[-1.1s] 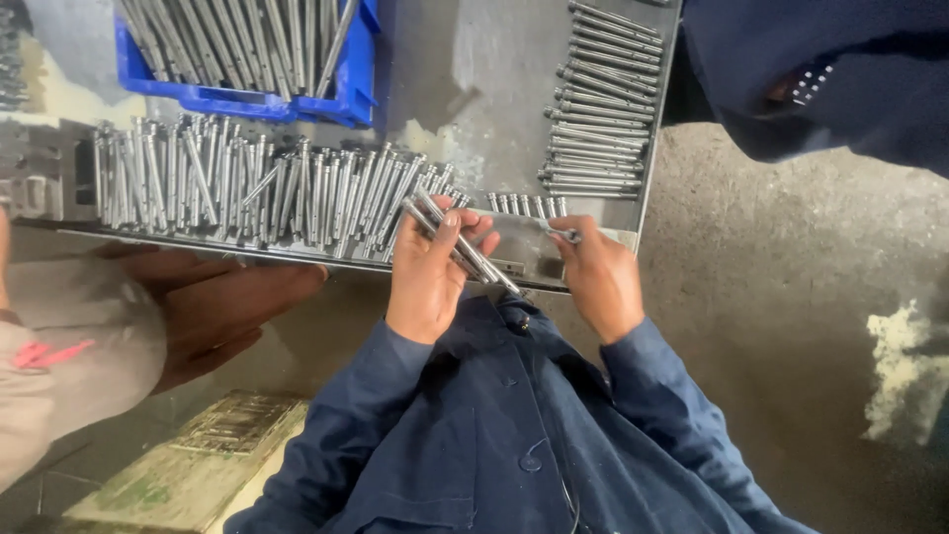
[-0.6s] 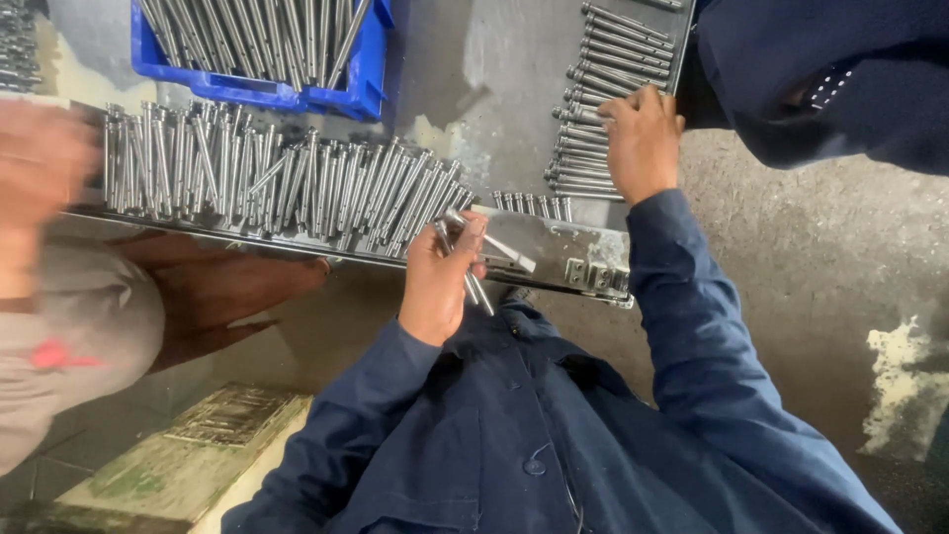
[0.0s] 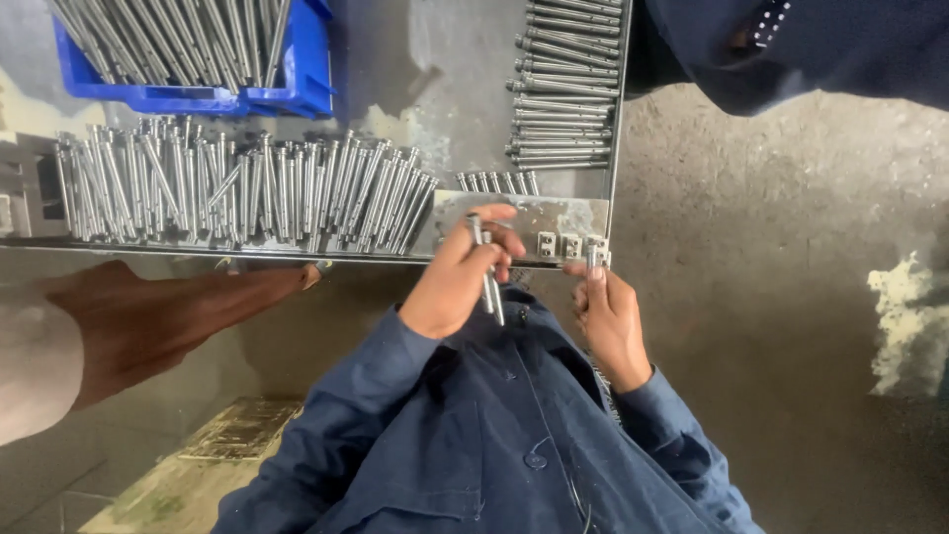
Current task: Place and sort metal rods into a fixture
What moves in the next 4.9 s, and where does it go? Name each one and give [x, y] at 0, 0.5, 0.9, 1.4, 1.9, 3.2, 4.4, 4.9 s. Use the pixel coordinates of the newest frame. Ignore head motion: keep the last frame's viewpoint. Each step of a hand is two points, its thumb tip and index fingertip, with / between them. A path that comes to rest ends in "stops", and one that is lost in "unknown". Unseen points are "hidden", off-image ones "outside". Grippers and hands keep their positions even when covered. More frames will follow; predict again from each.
steel rod: [592, 267] [607, 277] [567, 223] [584, 206] hidden hidden hidden hidden
steel rod: [491, 282] [488, 274] [482, 264] [457, 259] [489, 267] [602, 291] [606, 285] [613, 282]
steel rod: [482, 271] [457, 265] [439, 270] [410, 272] [439, 272] [484, 253] [521, 266] [512, 262]
left hand: [501, 246]/[514, 214] [471, 224]/[488, 231] [453, 224]/[475, 236] [420, 220]/[443, 232] [461, 232]/[482, 243] [511, 236]/[523, 222] [527, 280]/[518, 258] [517, 262]/[516, 266]
right hand: [599, 268]/[566, 271] [605, 279]/[583, 289] [557, 218]/[574, 217] [569, 189]/[572, 188] [577, 141]/[573, 148] [618, 271]/[584, 295] [608, 274]/[580, 302] [618, 273]/[600, 311]

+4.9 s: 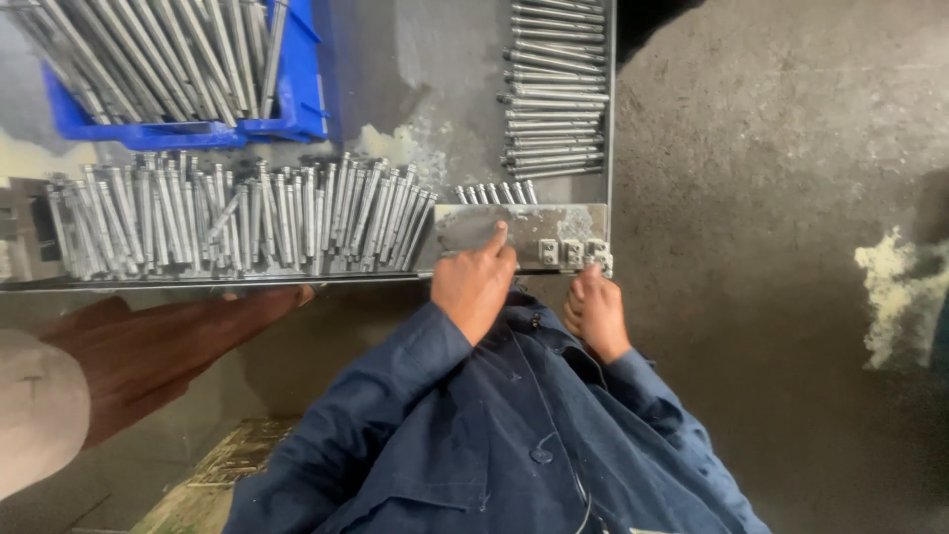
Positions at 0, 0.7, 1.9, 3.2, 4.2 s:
steel rod: [593, 273] [339, 49] hidden hidden hidden
steel rod: [489, 262] [471, 257] [569, 264] [579, 235] [539, 105]
bunch of steel rods: [402, 221] [402, 221] [402, 221] [366, 187] [351, 184]
left hand: [495, 261]/[494, 265] [491, 257]/[493, 244] [386, 219]/[340, 181] [385, 219]/[325, 165] [367, 211]/[333, 199]
right hand: [598, 263]/[583, 304] [370, 80]/[348, 47] [574, 268]/[551, 275] [565, 230]/[577, 227] [542, 109]/[540, 103]

